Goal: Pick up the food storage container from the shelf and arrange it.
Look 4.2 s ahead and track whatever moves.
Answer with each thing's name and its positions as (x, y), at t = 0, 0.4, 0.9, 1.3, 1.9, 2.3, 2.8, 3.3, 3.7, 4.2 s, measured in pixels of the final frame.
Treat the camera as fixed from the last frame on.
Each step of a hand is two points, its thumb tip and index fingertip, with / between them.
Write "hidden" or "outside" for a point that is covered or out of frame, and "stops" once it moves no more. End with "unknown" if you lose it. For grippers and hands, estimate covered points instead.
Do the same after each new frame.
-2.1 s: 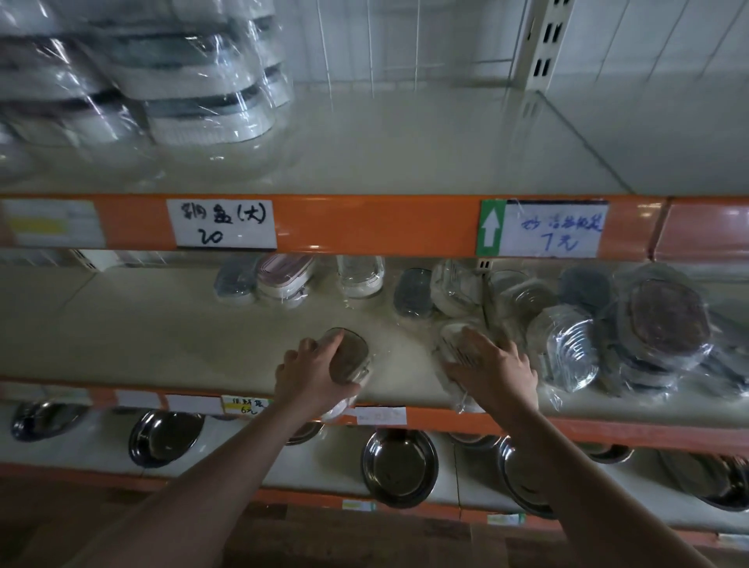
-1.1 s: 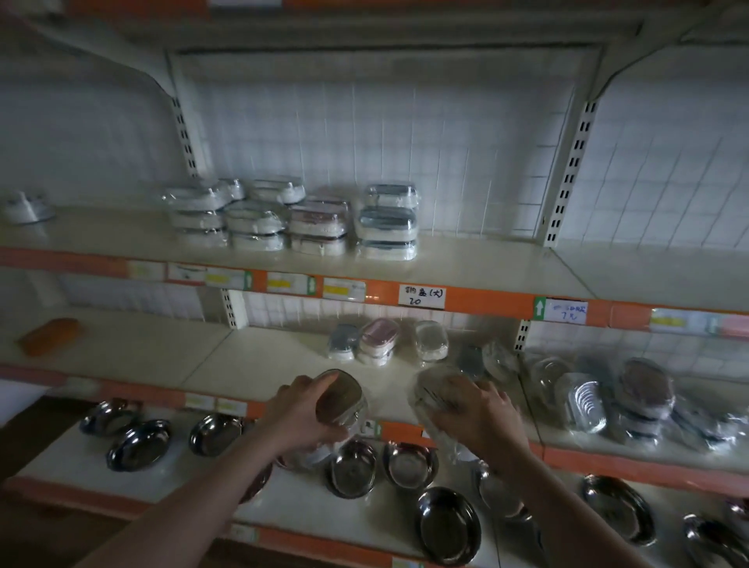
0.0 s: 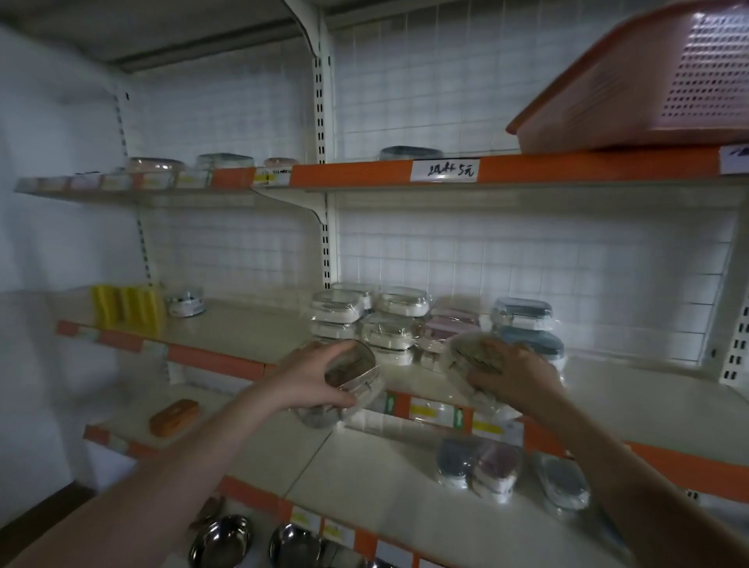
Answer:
wrapped container with gray-brown lid: (345, 377) (316, 323) (298, 292) (312, 284) (337, 275) (353, 270) (355, 280) stops
wrapped container with pale green lid: (477, 369) (414, 313) (388, 310) stops
left hand: (354, 401)/(359, 339) (326, 340)/(325, 297) (299, 304)/(308, 268) (314, 294)/(323, 259) (336, 286)/(347, 255) (352, 278)/(368, 254) (348, 284)/(365, 271) (349, 280)/(359, 270) (360, 283)/(356, 272) (371, 314)/(362, 304)
right hand: (460, 372)/(473, 339) (405, 313)/(413, 288) (378, 313)/(384, 291) (385, 314)/(380, 297) (390, 298)/(391, 289) (421, 294)/(425, 285) (426, 296)/(432, 287) (428, 299)/(434, 291) (453, 303)/(457, 298) (483, 341)/(491, 336)

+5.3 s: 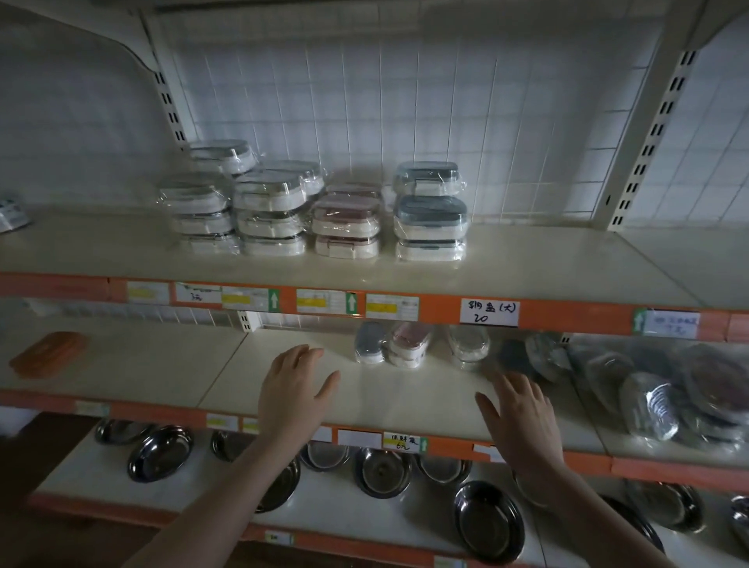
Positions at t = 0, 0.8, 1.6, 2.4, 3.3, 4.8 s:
wrapped container with blue lid: (371, 343) (371, 343) (371, 343) (358, 356) (343, 356) (246, 441)
wrapped container with pink lid: (410, 337) (410, 337) (410, 337) (406, 338) (405, 334) (350, 438)
left hand: (334, 376)/(319, 357) (359, 352)/(348, 338) (372, 359)/(372, 339) (372, 357)/(350, 344) (356, 359)/(335, 346) (262, 451)/(231, 398)
right hand: (478, 400)/(488, 383) (434, 363)/(441, 350) (426, 358)/(410, 330) (390, 337)/(414, 330) (388, 336)/(413, 321) (328, 436)/(360, 412)

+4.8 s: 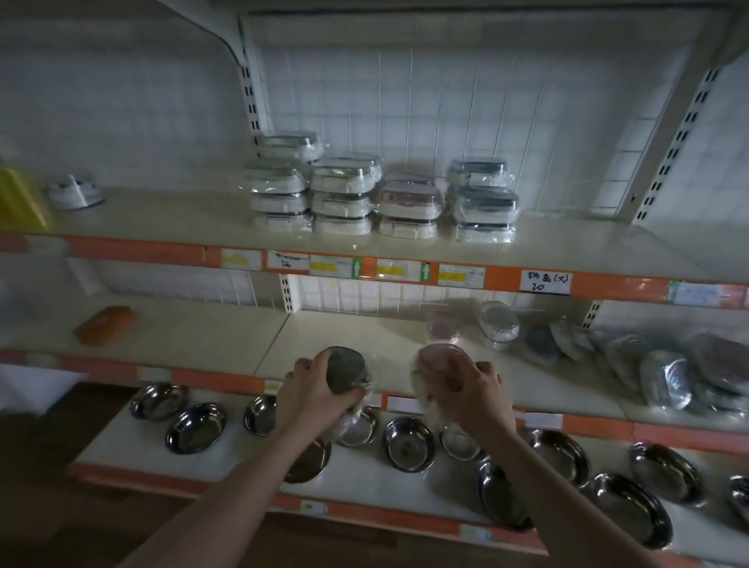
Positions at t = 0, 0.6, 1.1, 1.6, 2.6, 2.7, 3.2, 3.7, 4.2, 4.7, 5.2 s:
wrapped container with blue lid: (345, 381) (286, 318) (341, 208) (350, 172) (350, 161) (353, 160) (388, 154) (490, 170) (499, 185) (492, 187) (483, 184)
wrapped container with pink lid: (441, 375) (424, 312) (441, 202) (427, 160) (410, 170) stops
left hand: (367, 384)/(331, 345) (314, 327)/(281, 278) (359, 215)/(332, 181) (372, 176)/(347, 155) (365, 171)/(348, 138) (364, 173)/(351, 135) (396, 170)/(391, 129) (496, 184)/(498, 147) (505, 193)/(511, 165) (485, 210)/(507, 161) (486, 212)/(500, 161)
right hand: (425, 372)/(442, 359) (400, 311)/(425, 277) (428, 197)/(437, 179) (420, 148)/(425, 146) (412, 167)/(403, 158) (411, 163)/(407, 154) (492, 154)/(495, 151) (592, 205)/(599, 203) (615, 212)/(617, 211) (603, 224)/(605, 224) (593, 225)/(596, 222)

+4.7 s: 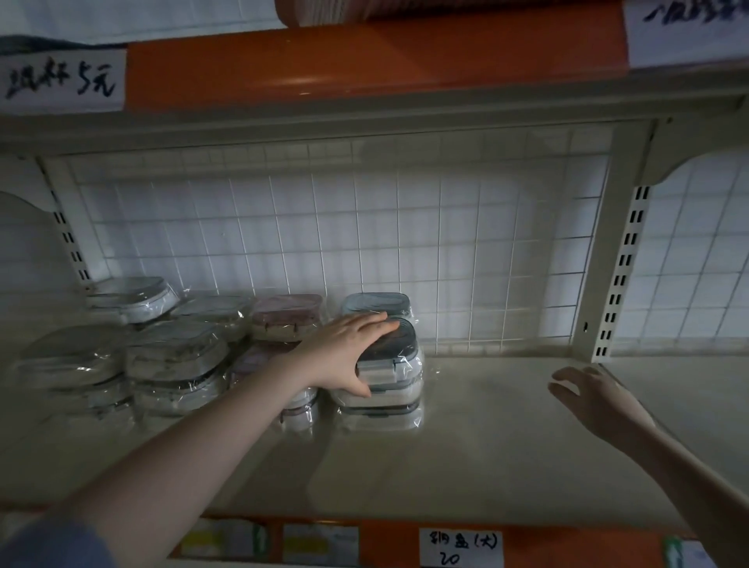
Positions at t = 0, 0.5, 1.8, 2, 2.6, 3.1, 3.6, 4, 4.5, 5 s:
wrapped container with blue lid: (382, 353) (367, 349) stops
wrapped container with pink lid: (372, 520) (372, 520) (372, 520) (372, 520) (372, 520) (372, 520) (374, 529) (361, 566) outside outside
wrapped container with pale green lid: (442, 517) (442, 517) (442, 517) (442, 517) (442, 517) (442, 517) (440, 507) (440, 552) (443, 560) outside
left hand: (374, 389)/(399, 314) (372, 398)/(390, 315) outside outside outside (393, 531)/(374, 492) (389, 559)/(379, 519) outside outside/(355, 543) outside
right hand: (547, 388)/(552, 382) (534, 392)/(539, 380) outside outside outside (461, 527)/(471, 493) (434, 519)/(450, 495) (440, 567)/(456, 540) (433, 566)/(451, 528) outside

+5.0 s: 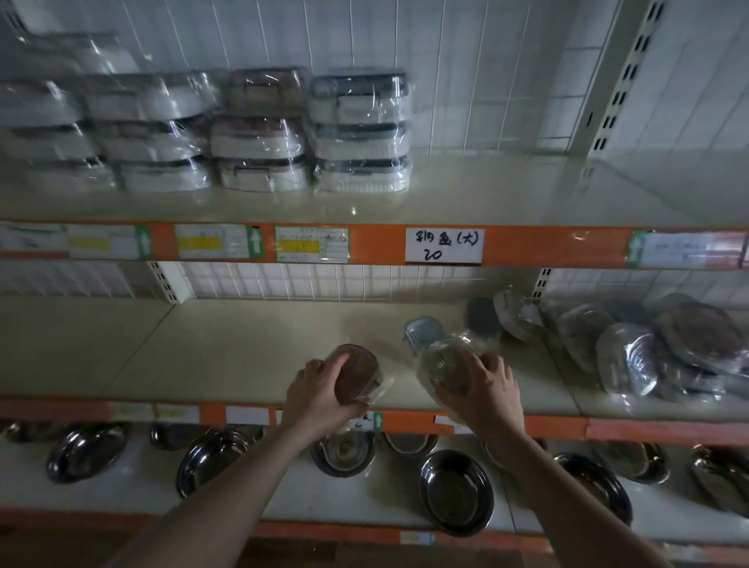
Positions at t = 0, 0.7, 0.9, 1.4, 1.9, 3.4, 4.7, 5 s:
wrapped container with pink lid: (355, 377) (248, 398) (178, 392) outside (175, 103) (247, 99) stops
wrapped container with pale green lid: (449, 369) (412, 386) (383, 365) (285, 229) (339, 40) (303, 2) (160, 54) (162, 53)
left hand: (368, 401)/(347, 349) (241, 460)/(252, 341) (155, 475)/(188, 324) outside/(42, 217) (153, 131)/(189, 64) (183, 41)/(197, 26) outside (0, 65)/(0, 60)
right hand: (432, 389)/(451, 352) (396, 426)/(425, 354) (359, 414)/(401, 332) (280, 275)/(325, 179) (333, 77)/(358, 7) (291, 15)/outside (153, 59)/(140, 33) (149, 53)/(151, 31)

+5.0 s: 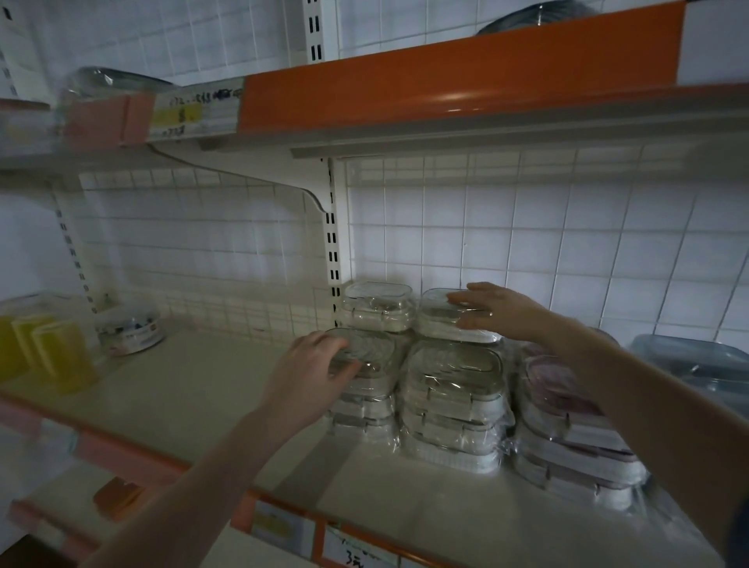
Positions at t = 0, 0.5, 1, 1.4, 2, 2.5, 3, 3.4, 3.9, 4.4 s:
left hand: (359, 356)/(349, 338) (415, 371)/(395, 344) (598, 505)/(551, 447) outside outside outside outside outside outside outside
right hand: (454, 320)/(447, 291) (565, 308)/(565, 290) outside outside unknown

